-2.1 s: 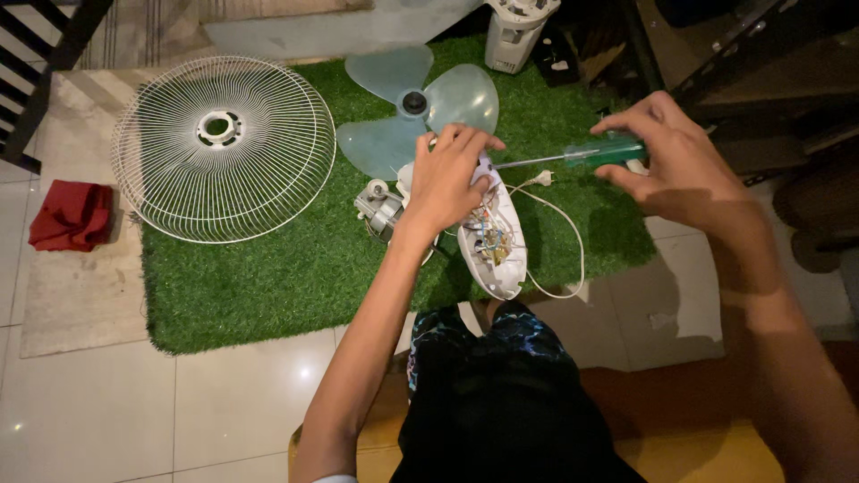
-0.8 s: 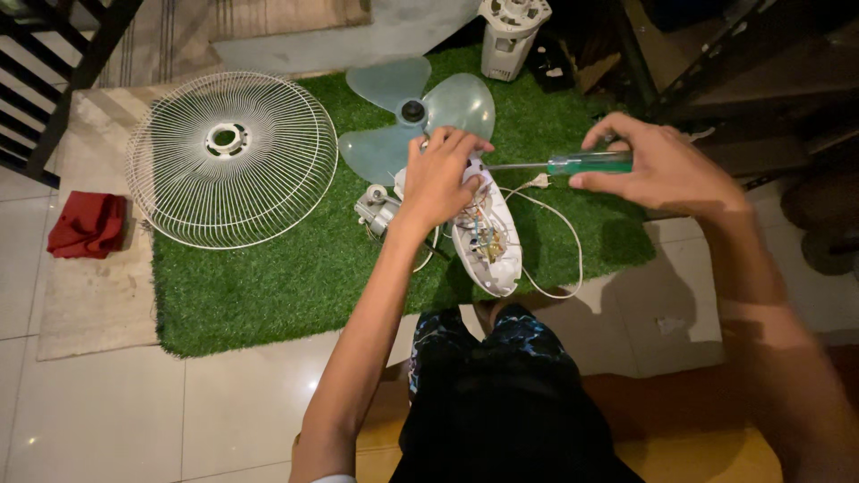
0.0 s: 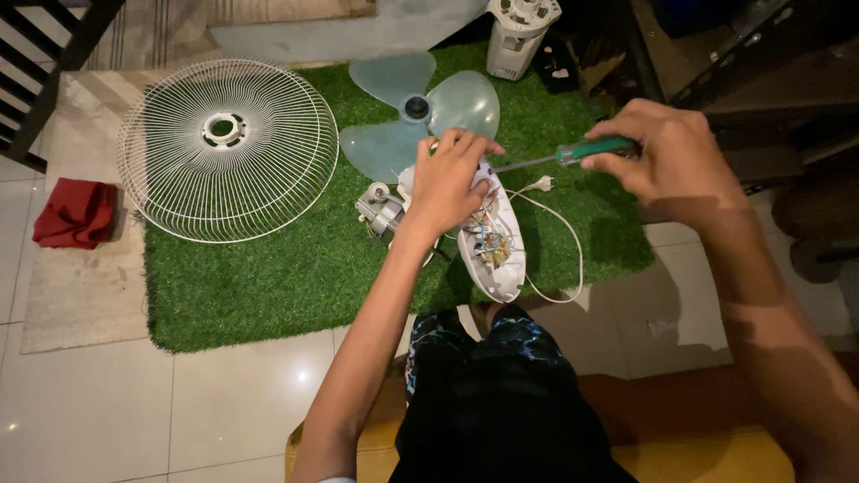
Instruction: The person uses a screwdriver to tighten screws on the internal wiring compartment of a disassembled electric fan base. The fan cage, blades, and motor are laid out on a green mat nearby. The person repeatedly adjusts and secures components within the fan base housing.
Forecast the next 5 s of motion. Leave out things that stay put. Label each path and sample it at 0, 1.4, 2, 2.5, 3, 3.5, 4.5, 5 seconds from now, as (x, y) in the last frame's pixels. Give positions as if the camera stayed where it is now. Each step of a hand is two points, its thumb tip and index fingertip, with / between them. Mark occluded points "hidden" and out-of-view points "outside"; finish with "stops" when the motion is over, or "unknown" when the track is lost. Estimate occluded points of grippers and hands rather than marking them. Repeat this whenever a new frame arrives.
green-handled screwdriver: (566, 156) (564, 156) (567, 157) (569, 160) (576, 164) (534, 203) (585, 205) (581, 205)
right hand: (589, 166)/(592, 137) (587, 170)/(588, 139) (592, 170)/(594, 143) (593, 174)/(597, 145) (596, 178)/(598, 156) (568, 178)/(566, 211) (578, 222)/(594, 215) (550, 219)/(553, 206)

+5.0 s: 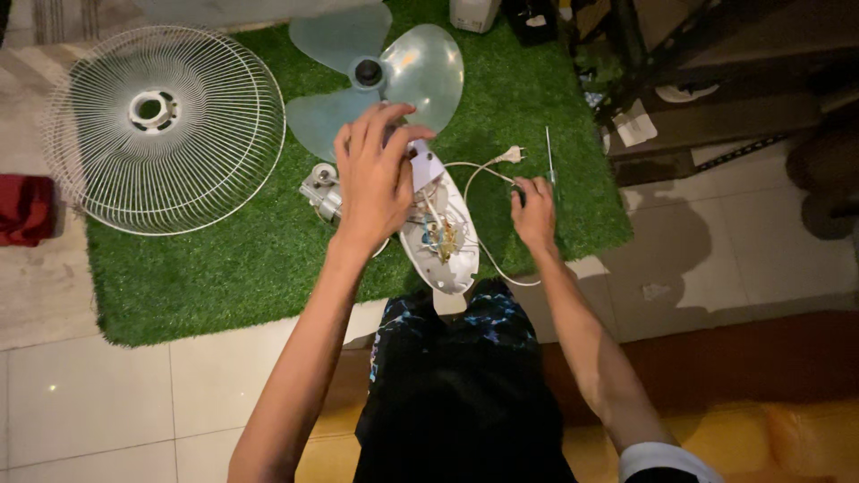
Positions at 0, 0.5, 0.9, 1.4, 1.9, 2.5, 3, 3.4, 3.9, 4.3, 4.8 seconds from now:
white fan base housing with exposed wiring: (436, 219) (423, 222) (419, 217) stops
left hand: (402, 165)/(425, 136) (398, 158)/(406, 132) (396, 160)/(371, 105) (397, 155)/(345, 107) (377, 158)/(388, 138) (402, 194)/(394, 136) (400, 189)/(388, 130) (402, 179)/(386, 126) stops
right hand: (515, 193)/(517, 178) (516, 190)/(517, 187) (516, 190)/(516, 186) (478, 165)/(484, 163) (411, 178)/(404, 166) (408, 176)/(403, 170) (401, 180)/(395, 169) stops

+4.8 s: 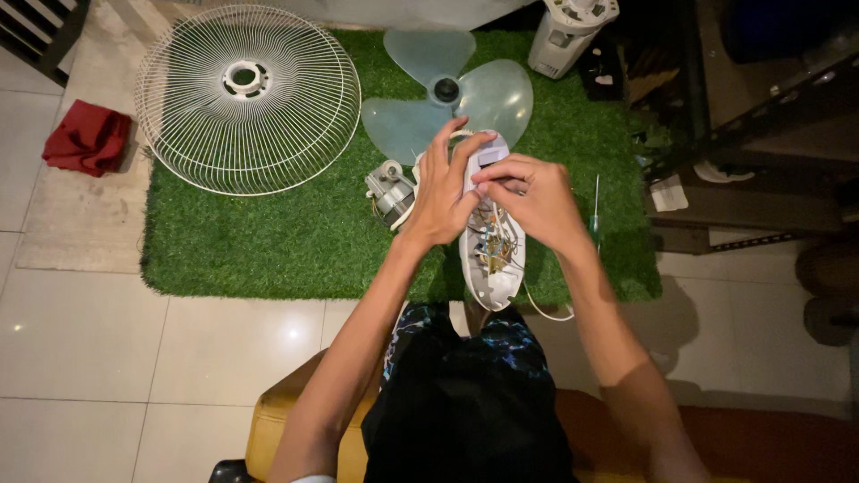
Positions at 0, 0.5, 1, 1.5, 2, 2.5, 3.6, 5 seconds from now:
green-handled screwdriver: (595, 216) (595, 216) (595, 216) (595, 216) (595, 216) (603, 223) (587, 209) (574, 207)
left hand: (487, 183)/(486, 133) (484, 188)/(476, 129) (477, 189)/(472, 172) (473, 190)/(471, 177) stops
right hand: (486, 187)/(478, 174) (487, 186)/(483, 174) (488, 184)/(488, 172) (492, 182)/(493, 171) (581, 223)/(587, 219) (586, 248)/(606, 232) (621, 215)/(635, 206) (608, 204)/(619, 185)

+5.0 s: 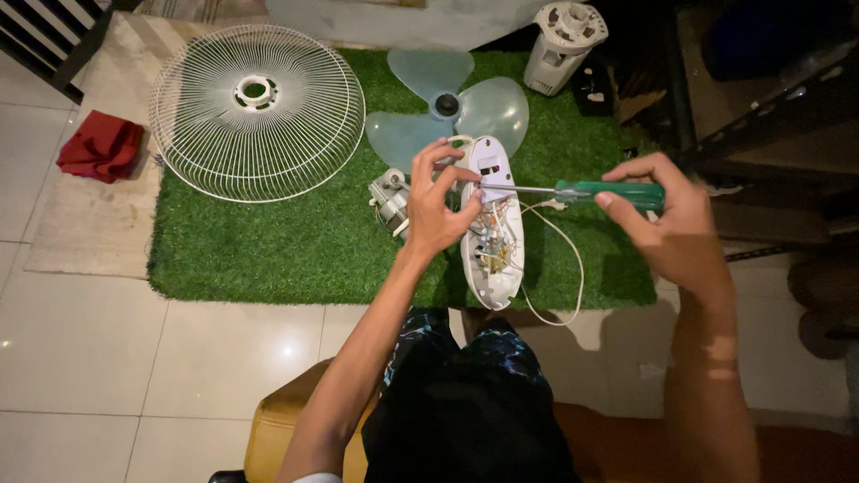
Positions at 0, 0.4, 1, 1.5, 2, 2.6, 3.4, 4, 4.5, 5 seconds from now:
green-handled screwdriver: (570, 192) (567, 182) (553, 175) (549, 168) (553, 166) (550, 172) (537, 175) (540, 172) (546, 170) (523, 174)
left hand: (476, 190)/(473, 180) (476, 195)/(472, 177) (474, 194)/(460, 156) stops
right hand: (603, 198)/(613, 181) (603, 185)/(616, 171) (594, 191)/(611, 168) (599, 181)/(623, 136) (611, 175)/(617, 163) (612, 206)/(603, 172) (592, 207)/(595, 170) (599, 189)/(607, 154) (611, 180)/(611, 163) (586, 199)/(596, 160)

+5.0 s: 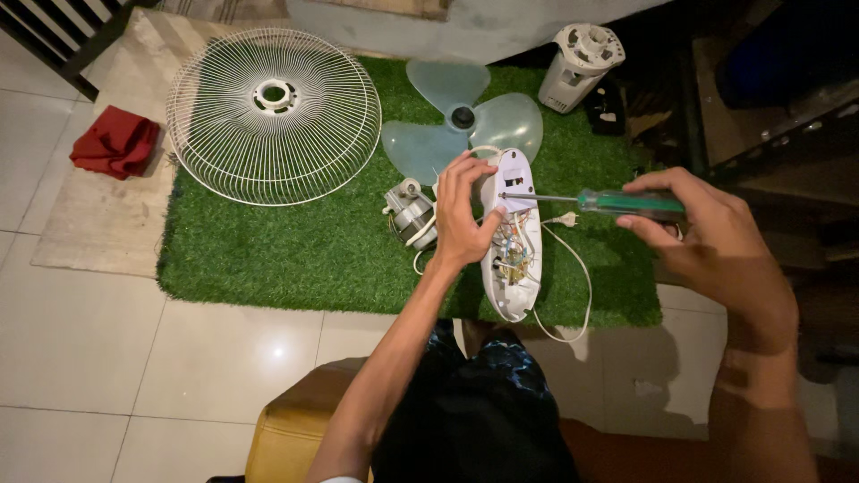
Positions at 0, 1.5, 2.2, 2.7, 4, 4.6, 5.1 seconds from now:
right hand: (621, 222)/(633, 185) (646, 205)/(658, 192) (639, 210)/(654, 184) (643, 202)/(654, 191) (642, 205)/(652, 199) (641, 214)/(651, 196) (640, 218)/(658, 182)

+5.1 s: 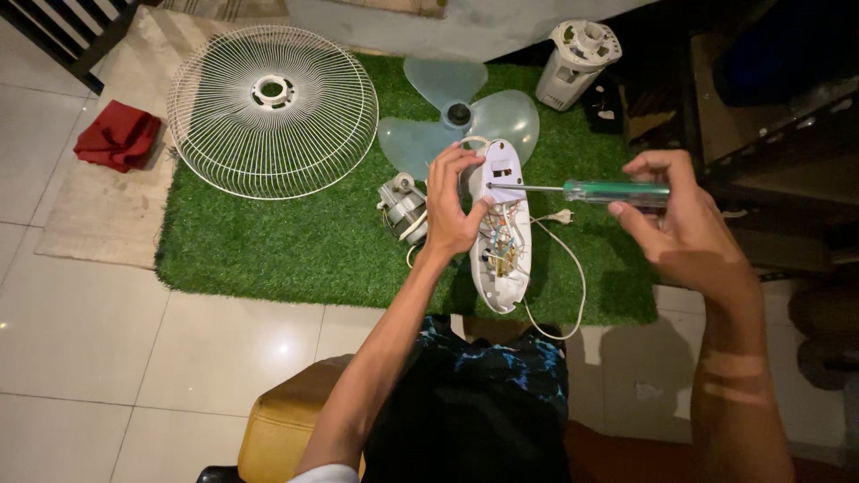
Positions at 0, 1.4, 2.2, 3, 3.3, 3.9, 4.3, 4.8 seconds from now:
left hand: (487, 202)/(477, 163) (486, 199)/(477, 162) (500, 196)/(490, 140) stops
right hand: (615, 207)/(633, 171) (607, 191)/(625, 175) (611, 186)/(623, 156) (616, 192)/(625, 179) (614, 194)/(633, 160) (605, 207)/(628, 164) (606, 190)/(621, 176) (603, 199)/(613, 184)

